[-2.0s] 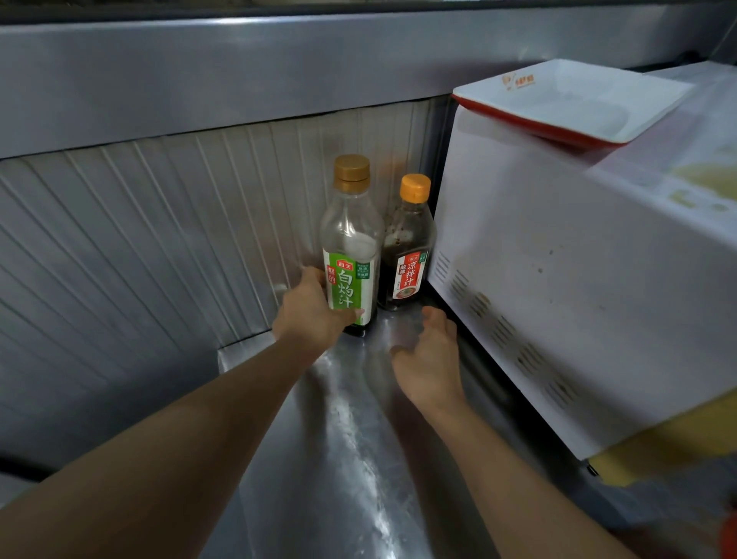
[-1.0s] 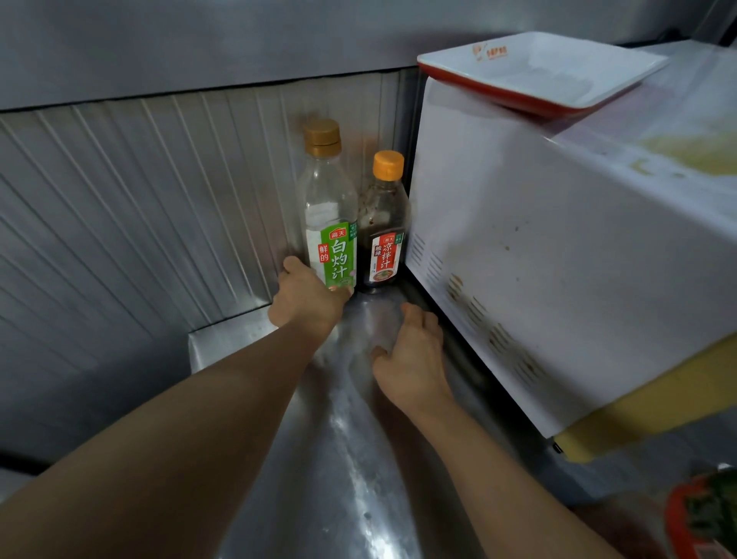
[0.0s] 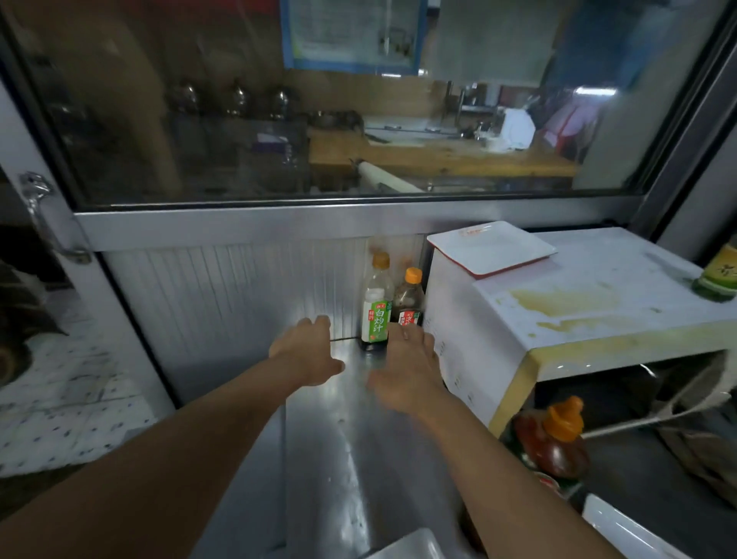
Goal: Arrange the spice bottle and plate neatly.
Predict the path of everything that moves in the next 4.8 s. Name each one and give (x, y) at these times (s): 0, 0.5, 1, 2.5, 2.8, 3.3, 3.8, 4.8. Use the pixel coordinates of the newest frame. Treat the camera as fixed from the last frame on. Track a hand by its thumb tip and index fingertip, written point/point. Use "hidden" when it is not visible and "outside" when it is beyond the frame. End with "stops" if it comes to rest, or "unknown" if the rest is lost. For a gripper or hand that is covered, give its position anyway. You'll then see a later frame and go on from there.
large ketchup bottle with orange nozzle: (541, 455) (541, 455) (541, 455) (629, 446) (692, 376) (736, 314) (728, 314) (551, 343)
small green glass bottle with yellow label: (721, 271) (721, 271) (721, 271) (721, 271) (721, 271) outside (735, 245) (663, 235)
left hand: (345, 361)/(325, 324) (367, 388)/(352, 332) (486, 465)/(462, 382) outside/(642, 366) outside/(712, 294) outside outside (687, 302)/(591, 242)
right hand: (371, 362)/(387, 326) (415, 360)/(452, 304) (602, 460)/(673, 400) outside outside outside (716, 256)/outside (631, 248)/(647, 237)

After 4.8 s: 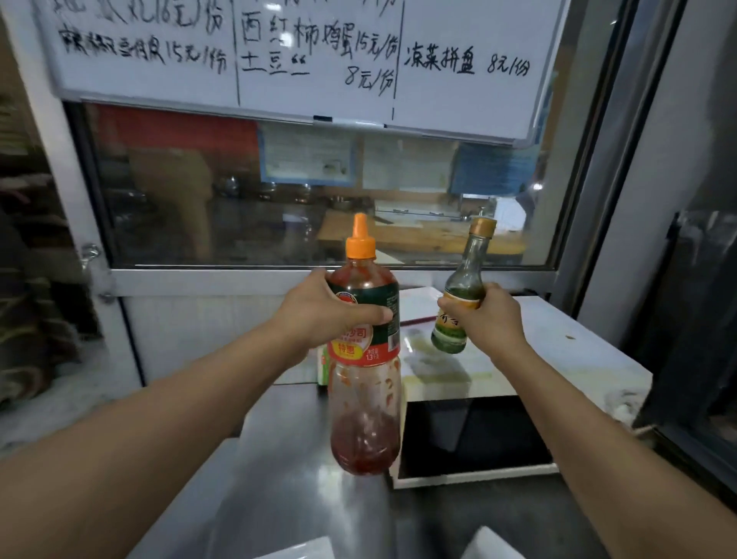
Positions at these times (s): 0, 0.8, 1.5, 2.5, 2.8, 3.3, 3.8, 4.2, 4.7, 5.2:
large ketchup bottle with orange nozzle: (364, 352) (187, 360) (232, 345) (245, 339) (247, 338) (262, 339) (272, 343) (278, 347) (281, 343) (273, 336)
small green glass bottle with yellow label: (463, 290) (306, 331) (301, 352) (301, 364) (306, 362) stops
left hand: (386, 315)/(367, 287) (211, 337)/(196, 307) (248, 337)/(230, 316) (254, 336)/(244, 314) (255, 335)/(245, 314) (271, 334)/(258, 313) (285, 337)/(267, 318) (278, 380)/(264, 357) (283, 381)/(262, 360) (280, 391)/(268, 368)
right hand: (435, 297)/(457, 292) (284, 338)/(314, 332) (287, 365)/(304, 356) (293, 382)/(312, 376) (301, 385)/(314, 386) (304, 387)/(319, 380) (307, 397)/(324, 376) (305, 407)/(324, 383) (303, 414)/(323, 388) (303, 402)/(320, 370)

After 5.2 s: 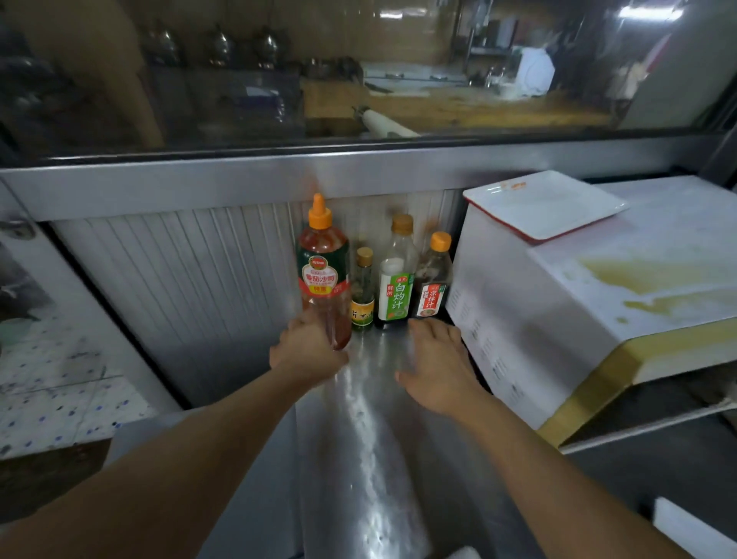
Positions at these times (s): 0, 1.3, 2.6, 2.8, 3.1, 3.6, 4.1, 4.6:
white rectangular plate with red underside: (545, 204) (545, 204) (520, 245) (491, 338) outside outside outside outside
left hand: (356, 352)/(325, 316) (513, 232)/(474, 220) (416, 281)/(391, 267) (355, 398)/(332, 370) outside outside outside outside
right hand: (396, 366)/(410, 315) (631, 202)/(651, 173) (604, 223)/(591, 212) (592, 306)/(578, 290) (570, 488)/(550, 455) outside outside outside

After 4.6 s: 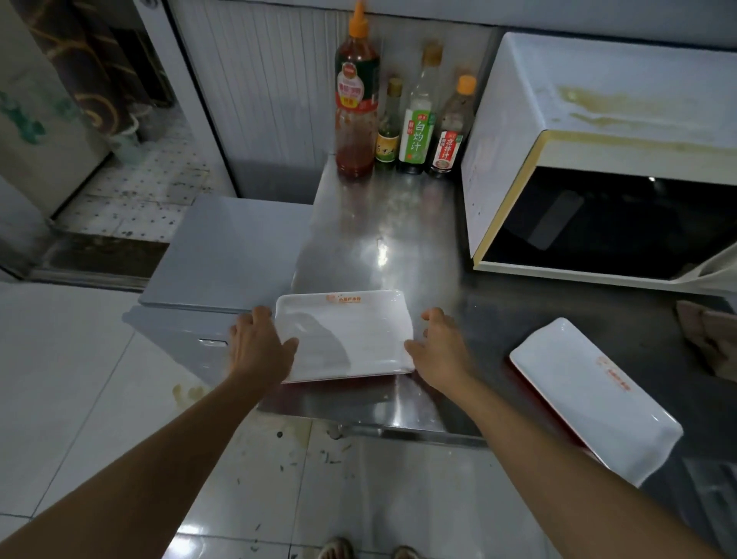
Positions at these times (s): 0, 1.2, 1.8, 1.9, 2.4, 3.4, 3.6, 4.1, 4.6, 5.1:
white rectangular plate with red underside: (344, 334) (344, 334) (344, 334) (344, 334) hidden hidden (346, 378) (342, 355) (354, 275) (356, 226)
white rectangular plate with red underside: hidden hidden hidden hidden hidden hidden hidden (341, 358) (353, 276) (357, 228)
white rectangular plate with red underside: (595, 398) (610, 401) (501, 346) (458, 337) (342, 333) (342, 333) (342, 333) (341, 312) (352, 236) (360, 194)
left hand: (298, 336)/(274, 312) (516, 350)/(515, 343) (394, 328)/(401, 331) (359, 329)/(366, 334) (271, 346)/(268, 348) (284, 327)/(271, 318) (281, 327)/(275, 321) (279, 305)/(277, 304) (293, 230)/(291, 232) (307, 191)/(308, 197)
right hand: (413, 339)/(425, 313) (652, 466)/(664, 440) (549, 378)/(553, 341) (522, 360)/(517, 329) (417, 338)/(410, 318) (409, 353)/(412, 326) (408, 353)/(411, 320) (406, 334)/(407, 301) (410, 249)/(408, 225) (408, 209)/(408, 191)

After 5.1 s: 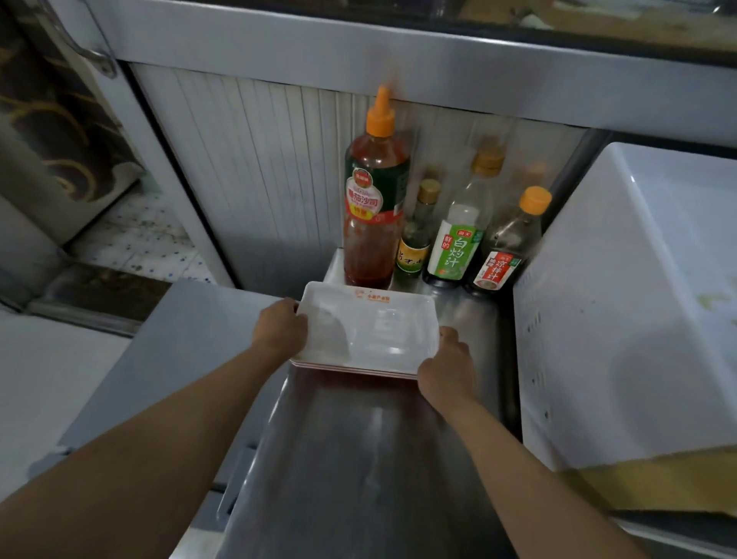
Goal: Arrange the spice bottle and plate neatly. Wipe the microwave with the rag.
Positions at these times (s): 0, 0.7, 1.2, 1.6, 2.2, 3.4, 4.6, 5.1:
white rectangular plate with red underside: (357, 369) (359, 359) (364, 355) (364, 355) (364, 355) (364, 355) (364, 355) hidden
left hand: (296, 312)/(298, 315) (304, 302)/(303, 299) (307, 341)/(297, 307) (293, 458)/(285, 388) outside outside unknown
right hand: (432, 362)/(434, 329) (430, 350)/(436, 320) (409, 392)/(425, 356) (397, 530)/(426, 450) outside outside unknown

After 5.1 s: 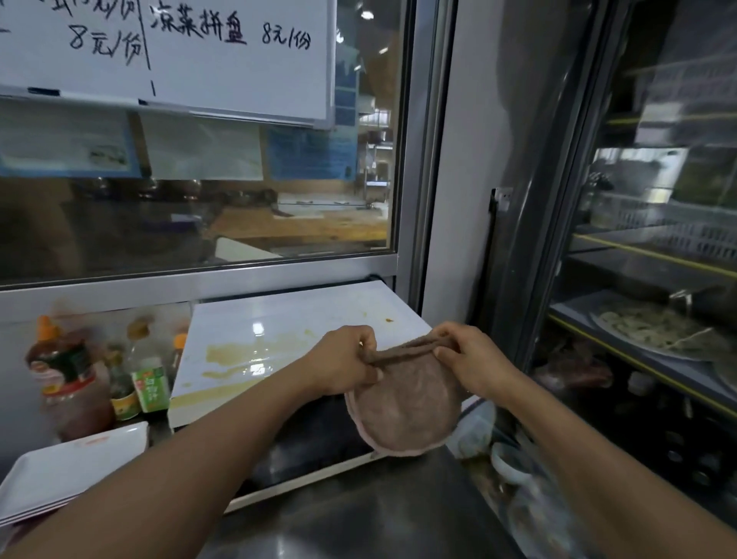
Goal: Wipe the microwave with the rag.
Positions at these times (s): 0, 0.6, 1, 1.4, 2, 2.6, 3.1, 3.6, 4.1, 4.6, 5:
brown rag: (405, 398) (401, 367) (384, 379) (365, 331) (338, 335) (315, 366) (282, 370) (274, 364) (244, 333) (247, 416) (274, 371)
left hand: (380, 373)/(368, 357) (372, 330)/(366, 317) (341, 317)/(340, 310) (321, 314)/(319, 307) (303, 307)/(300, 301) (262, 321)/(259, 309) (230, 327)/(228, 313) (202, 335)/(204, 318) (182, 347)/(184, 322) (162, 365)/(167, 342) (173, 379)/(183, 355)
right hand: (434, 341)/(429, 347) (417, 296)/(419, 289) (383, 319)/(385, 309) (362, 294)/(366, 289) (329, 316)/(315, 302) (312, 336)/(291, 320) (262, 346)/(243, 329) (236, 339)/(219, 324) (204, 319)/(191, 308) (187, 391)/(168, 381) (211, 367)/(205, 344)

